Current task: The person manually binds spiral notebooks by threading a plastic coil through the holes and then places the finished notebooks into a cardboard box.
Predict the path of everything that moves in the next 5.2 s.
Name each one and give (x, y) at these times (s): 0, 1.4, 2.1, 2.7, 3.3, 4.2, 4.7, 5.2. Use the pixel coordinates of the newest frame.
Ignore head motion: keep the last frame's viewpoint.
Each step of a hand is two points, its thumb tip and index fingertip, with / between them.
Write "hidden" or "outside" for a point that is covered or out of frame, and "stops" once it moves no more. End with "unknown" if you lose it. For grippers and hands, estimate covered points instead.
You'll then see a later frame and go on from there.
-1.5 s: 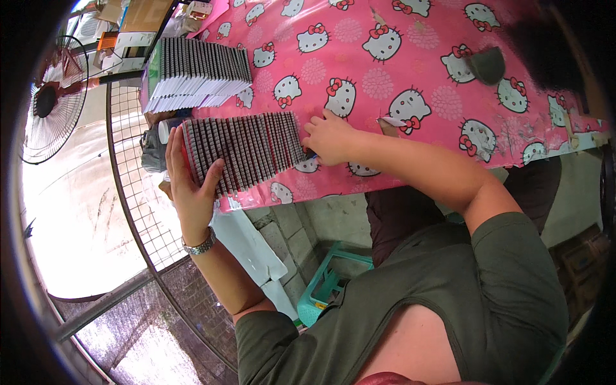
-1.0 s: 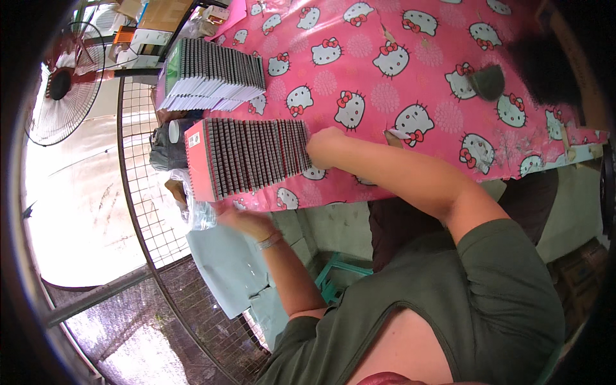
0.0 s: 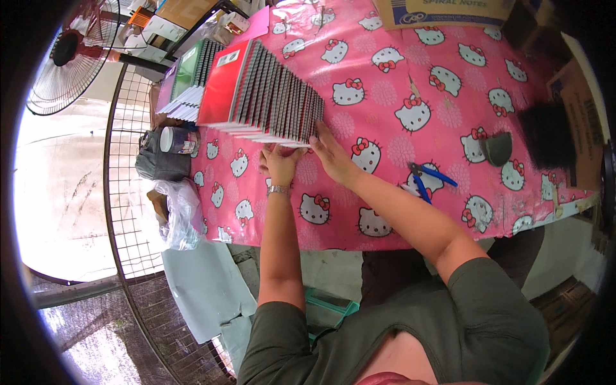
stack of red spiral notebooks: (260, 94) (258, 64) stops
left hand: (304, 150)/(284, 140) (340, 182)/(321, 168) unknown

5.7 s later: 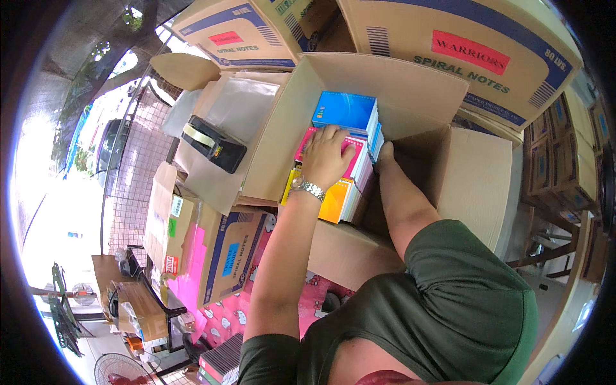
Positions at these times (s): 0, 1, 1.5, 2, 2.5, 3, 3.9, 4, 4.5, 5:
blue-handled pliers: (324, 348) (324, 348) (324, 348) (324, 348) hidden hidden hidden hidden (304, 328) (367, 326)
stack of blue unbound notebooks: (348, 117) (339, 109) (331, 93) (203, 370) (255, 382) outside outside outside outside (336, 384)
left hand: (351, 147)/(346, 134) (352, 100)/(343, 80) (292, 15)/outside (200, 366)/(170, 348) (276, 373)/(257, 362) (345, 372)/(337, 361) outside/(329, 374) outside/(329, 378) (352, 378)/(340, 381) (337, 377)/(330, 380)
right hand: (383, 134)/(370, 133) (383, 121)/(368, 114) (360, 58)/(337, 44) (238, 262)/(205, 262) (295, 317)/(272, 324) (371, 310)/(354, 313) (346, 298)/(352, 297) (313, 312)/(306, 306) (311, 298)/(306, 294) (339, 320)/(335, 310)

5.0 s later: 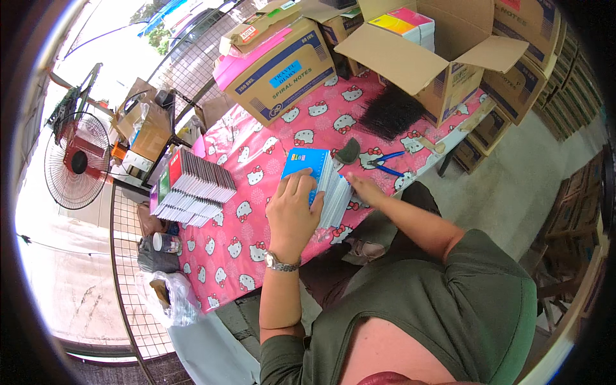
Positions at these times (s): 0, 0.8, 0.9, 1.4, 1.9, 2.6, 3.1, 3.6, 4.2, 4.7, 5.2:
stack of blue unbound notebooks: (318, 186) (307, 205) stops
dark green rubber pad: (347, 151) (347, 151) (347, 151) (347, 151) (347, 151) hidden hidden (290, 153) (258, 163) (289, 145) hidden
blue notebook: hidden (296, 188) (287, 190) (273, 179) (272, 183) (278, 185) (284, 178) (284, 181) (283, 187) (281, 184) (266, 176)
black spiral coil: hidden hidden hidden (314, 134) (316, 151) (323, 175) (359, 159) (329, 153) (304, 155) (299, 153) (268, 155)
left hand: (320, 195)/(311, 186) (292, 212)/(296, 193) (283, 201)/(288, 183) (279, 169)/(271, 165) (287, 172)/(275, 169) (294, 188)/(287, 178) (289, 181)/(278, 173) (297, 175)/(279, 167) (277, 179)/(266, 173) (271, 171)/(259, 166) (258, 178)/(253, 172)
right hand: (347, 175)/(344, 178) (377, 135)/(377, 131) (375, 125)/(373, 122) (315, 137)/(304, 131) (325, 145)/(301, 148) (301, 159)/(291, 152) (333, 145)/(334, 133) (309, 157)/(304, 150) (284, 153)/(278, 156) (308, 145)/(309, 136) (393, 174)/(398, 163)

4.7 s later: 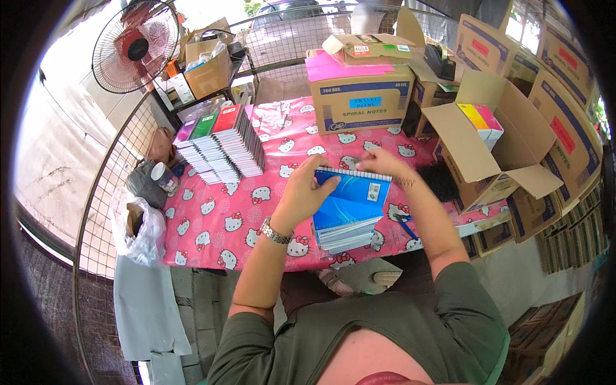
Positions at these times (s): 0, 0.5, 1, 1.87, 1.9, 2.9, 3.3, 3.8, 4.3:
blue-handled pliers: (404, 223) (406, 224) (342, 207) (390, 225) (390, 226) (394, 229) stops
blue notebook: (352, 193) (346, 180) (346, 180) (267, 238) stops
black spiral coil: (371, 177) (347, 162) (346, 164) hidden hidden hidden hidden hidden hidden
black spiral coil: hidden hidden hidden hidden hidden (395, 182) (397, 188) (404, 205) (398, 199)
left hand: (338, 177)/(331, 166) (327, 176)/(323, 168) (325, 183)/(323, 175) (257, 254)/(252, 250) (256, 251)/(251, 247) (363, 187)/(357, 178) (369, 188)/(369, 174) (369, 194)/(368, 184) (370, 199)/(369, 186)
right hand: (361, 171)/(363, 164) (407, 234)/(415, 227) (353, 230)/(358, 188) (387, 236)/(394, 218) (388, 231)/(396, 214) (389, 184)/(383, 174) (389, 190)/(386, 169) (364, 179)/(366, 173) (385, 200)/(385, 195)

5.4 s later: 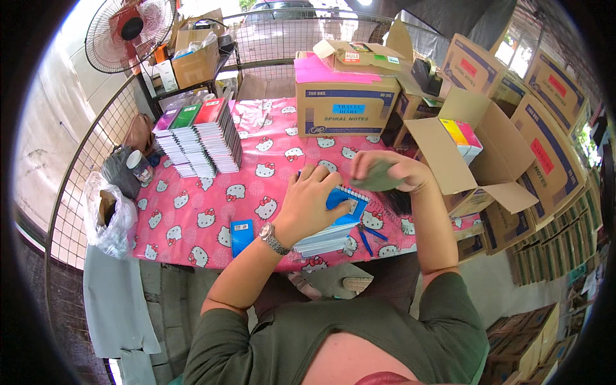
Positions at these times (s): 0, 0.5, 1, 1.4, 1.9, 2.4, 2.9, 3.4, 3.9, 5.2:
blue-handled pliers: (368, 235) (368, 235) (368, 235) (368, 235) (368, 235) (368, 235) (363, 234) (327, 200) (319, 208) (361, 239)
dark green rubber pad: (375, 177) (357, 176) (347, 166) hidden hidden hidden hidden hidden hidden hidden
blue notebook: (342, 203) (342, 203) (335, 200) (337, 177) (325, 187) (323, 187) (329, 176) (333, 183) (320, 166) (241, 232)
black spiral coil: (377, 205) (367, 196) (344, 187) (338, 162) (315, 178) (313, 177) (331, 161) (333, 167) (323, 161) hidden
left hand: (347, 205)/(337, 185) (339, 197)/(329, 178) (323, 188)/(317, 175) (322, 178)/(314, 175) (317, 187)/(305, 189) (314, 186)/(303, 184) (315, 178)/(307, 179) (308, 186)/(304, 177) (289, 189)/(289, 175) (327, 208)/(332, 198)
right hand: (370, 186)/(353, 182) (359, 178)/(342, 180) (345, 173)/(330, 173) (346, 199)/(351, 192) (325, 180)/(322, 170) (327, 179)/(317, 171) (363, 237)/(372, 220) (333, 215)/(335, 184) (332, 221)/(327, 197) (375, 189)/(371, 174)

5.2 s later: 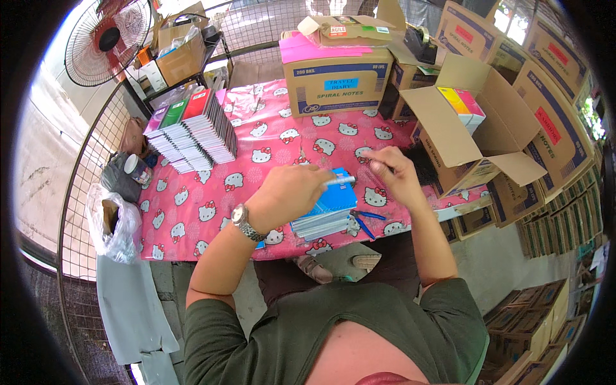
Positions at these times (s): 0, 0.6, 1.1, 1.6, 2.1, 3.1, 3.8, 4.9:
blue-handled pliers: (364, 220) (364, 220) (364, 220) (364, 220) (364, 220) (364, 220) (364, 220) (313, 186)
dark green rubber pad: hidden hidden hidden hidden (371, 163) (349, 152) (325, 152) hidden
blue notebook: (332, 181) (327, 179) (329, 177) (357, 168) (333, 180) (332, 186) (325, 181) (320, 152)
black spiral coil: (373, 162) (369, 171) (371, 173) (407, 176) (390, 185) (346, 170) (327, 165) (316, 138)
left hand: (322, 192)/(327, 180) (335, 177)/(325, 169) (343, 178)/(343, 162) (345, 185)/(339, 168) (343, 185)/(326, 167) (322, 176)/(311, 163) (312, 171)/(302, 160) (300, 167)/(294, 164)
right hand: (373, 167)/(368, 152) (363, 174)/(353, 168) (363, 178)/(360, 158) (341, 165)/(346, 167) (387, 152)/(355, 157) (365, 144)/(336, 150) (335, 152)/(331, 151) (318, 204)/(320, 169)

